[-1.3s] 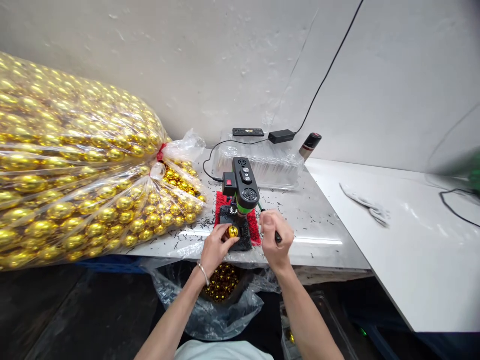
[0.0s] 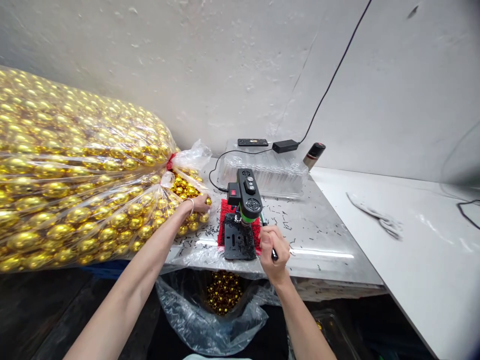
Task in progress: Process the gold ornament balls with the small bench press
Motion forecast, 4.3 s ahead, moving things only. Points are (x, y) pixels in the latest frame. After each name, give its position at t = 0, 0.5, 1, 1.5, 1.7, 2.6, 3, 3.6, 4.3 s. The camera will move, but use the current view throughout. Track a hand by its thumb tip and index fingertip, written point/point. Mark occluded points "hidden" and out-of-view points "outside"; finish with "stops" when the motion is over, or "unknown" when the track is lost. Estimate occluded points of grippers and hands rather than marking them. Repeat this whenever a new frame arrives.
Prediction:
black press lever handle: (274, 254) (276, 253) (276, 252) (276, 254) (273, 258) (282, 247) (275, 254) stops
gold ornament ball: (208, 201) (201, 212) (231, 228) (240, 235) (241, 236) (238, 237) hidden hidden hidden
gold ornament ball: hidden (193, 226) hidden hidden hidden hidden (217, 309) (229, 237) (239, 234)
left hand: (217, 192)/(214, 193) (200, 210)/(204, 207) (235, 230)/(232, 222) (243, 240)/(240, 228) (243, 239)/(241, 230) (243, 246)/(239, 234) (226, 285)/(229, 292) (235, 236)/(233, 229) (241, 237)/(239, 228)

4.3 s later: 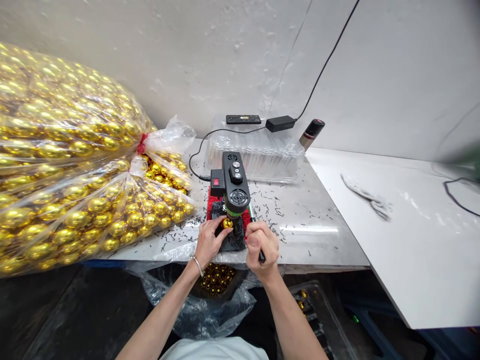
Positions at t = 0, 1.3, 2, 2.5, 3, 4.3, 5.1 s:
black press lever handle: (261, 256) (255, 257) (265, 251) (266, 247) (263, 250) (262, 253) (262, 254)
left hand: (229, 227)/(227, 217) (233, 232)/(230, 220) (232, 229)/(229, 218) (218, 282)/(222, 266) (187, 189)/(187, 183) (199, 222)/(206, 220) (199, 219)/(205, 219)
right hand: (251, 237)/(247, 249) (250, 246)/(244, 250) (256, 232)/(246, 241) (257, 227)/(249, 241) (256, 230)/(249, 244) stops

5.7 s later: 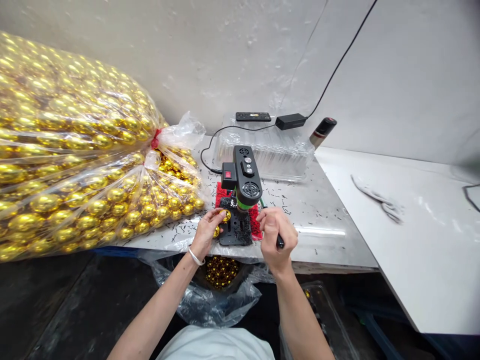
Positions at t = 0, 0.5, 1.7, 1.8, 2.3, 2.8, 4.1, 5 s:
black press lever handle: (279, 240) (283, 234) (261, 249) (270, 250) (274, 245) (273, 246) (274, 247) (282, 234)
gold ornament ball: (226, 215) (229, 216) (237, 221) (237, 221) (233, 293) hidden hidden hidden
gold ornament ball: (215, 231) hidden hidden hidden (210, 309) (218, 285) (237, 221) (233, 227)
left hand: (227, 212)/(224, 210) (233, 218)/(230, 211) (238, 226)/(238, 215) (239, 226)/(238, 215) (237, 293)/(238, 290) (221, 274)/(224, 271) (240, 225)/(237, 215) (236, 234)/(232, 222)
right hand: (269, 219)/(261, 233) (270, 211)/(264, 229) (258, 236)/(251, 242) (263, 230)/(257, 240) (266, 224)/(261, 241) (265, 226)/(260, 242) (264, 228)/(258, 241) (269, 214)/(263, 231)

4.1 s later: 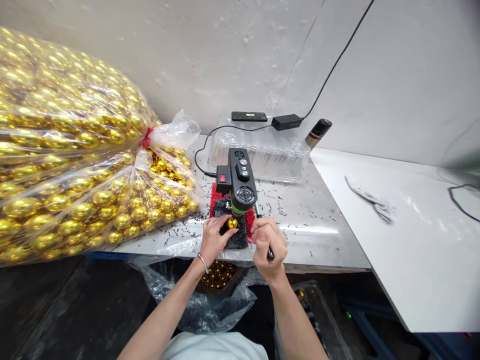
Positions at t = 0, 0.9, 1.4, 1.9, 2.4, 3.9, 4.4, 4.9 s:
black press lever handle: (269, 253) (278, 240) (271, 248) (269, 249) (269, 250) (269, 252) (270, 250) (275, 246)
gold ornament ball: hidden hidden hidden hidden hidden (208, 218) (215, 220) (227, 220)
left hand: (235, 228)/(232, 217) (231, 237)/(227, 225) (187, 183)/(190, 184) (195, 170)/(194, 180) (178, 162)/(177, 164) (208, 212)/(210, 213) (220, 214)/(217, 209) (233, 226)/(230, 214)
right hand: (259, 232)/(253, 246) (265, 219)/(259, 236) (262, 226)/(254, 241) (261, 228)/(254, 243) (261, 230)/(253, 244) (260, 230)/(254, 245) (261, 227)/(254, 243) (264, 223)/(257, 240)

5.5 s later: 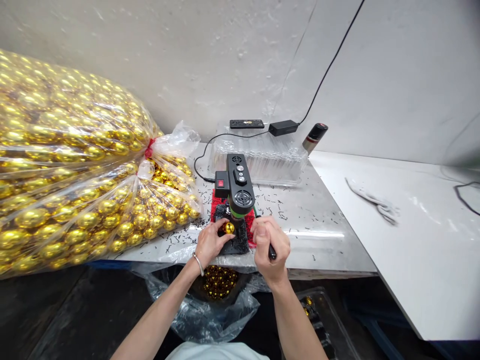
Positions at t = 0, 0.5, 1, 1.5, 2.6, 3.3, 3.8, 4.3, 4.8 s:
black press lever handle: (271, 252) (271, 252) (258, 259) (257, 259) (268, 252) (268, 253) (268, 254) (268, 254) (258, 258)
gold ornament ball: hidden hidden hidden hidden (213, 235) (209, 226) (222, 224) (232, 228) (233, 227)
left hand: (234, 234)/(231, 222) (234, 234)/(235, 223) (236, 234)/(235, 224) (237, 233)/(236, 223) (218, 236)/(217, 229) (210, 223)/(212, 215) (227, 227)/(225, 218) (238, 235)/(235, 222) (238, 234)/(235, 223)
right hand: (260, 230)/(253, 243) (260, 231)/(252, 244) (254, 244)/(247, 251) (256, 243)/(248, 250) (260, 230)/(253, 246) (259, 231)/(254, 247) (258, 232)/(253, 246) (259, 234)/(252, 247) (255, 246)/(247, 250)

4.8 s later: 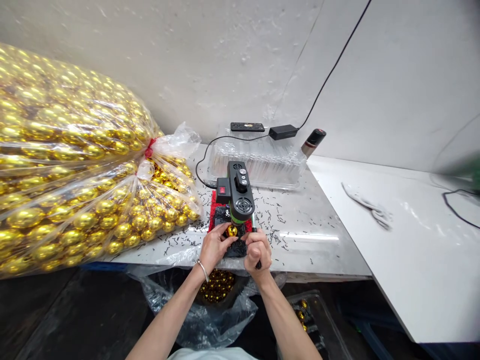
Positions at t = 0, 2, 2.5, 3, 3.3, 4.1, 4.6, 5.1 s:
black press lever handle: (258, 262) (267, 258) (267, 260) (268, 257) (273, 253) (258, 263) (269, 261) (268, 259)
gold ornament ball: hidden (190, 195) (181, 201) (216, 230) (225, 228) (232, 231) (231, 231) hidden
gold ornament ball: hidden hidden (175, 215) (208, 243) hidden hidden hidden (209, 306)
left hand: (237, 237)/(235, 226) (192, 175)/(194, 174) (176, 200)/(185, 201) (220, 226)/(219, 220) (231, 232)/(227, 223) (235, 237)/(233, 226) (235, 237)/(232, 226) (219, 283)/(222, 288)
right hand: (255, 250)/(246, 253) (259, 237)/(252, 252) (259, 237)/(252, 252) (260, 237)/(253, 252) (263, 232)/(256, 248) (255, 250)/(246, 255) (260, 240)/(252, 252) (260, 237)/(253, 253)

